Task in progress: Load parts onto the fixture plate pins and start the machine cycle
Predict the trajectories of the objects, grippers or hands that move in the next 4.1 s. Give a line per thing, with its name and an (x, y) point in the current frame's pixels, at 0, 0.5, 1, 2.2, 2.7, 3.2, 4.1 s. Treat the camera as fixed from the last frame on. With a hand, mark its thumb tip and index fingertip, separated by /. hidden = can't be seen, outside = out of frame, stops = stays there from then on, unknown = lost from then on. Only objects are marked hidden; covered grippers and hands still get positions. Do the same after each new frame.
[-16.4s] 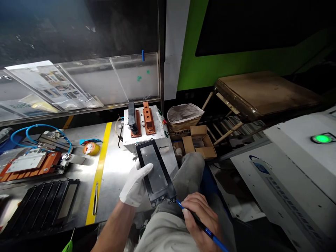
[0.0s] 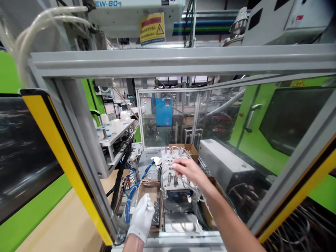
handful of small metal inserts: hidden hidden hidden (158, 214) (163, 214) (168, 209) (173, 226)
right hand: (173, 166)/(174, 171) (185, 161)/(186, 163) (183, 166)/(185, 168) (176, 166)/(177, 169) (178, 161)/(175, 157) (181, 155)/(180, 154) (181, 187)/(177, 190)

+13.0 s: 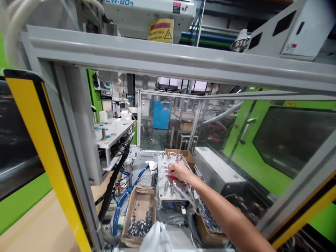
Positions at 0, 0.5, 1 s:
right hand: (171, 175)/(169, 175) (165, 230)/(159, 225) (181, 175)/(179, 177)

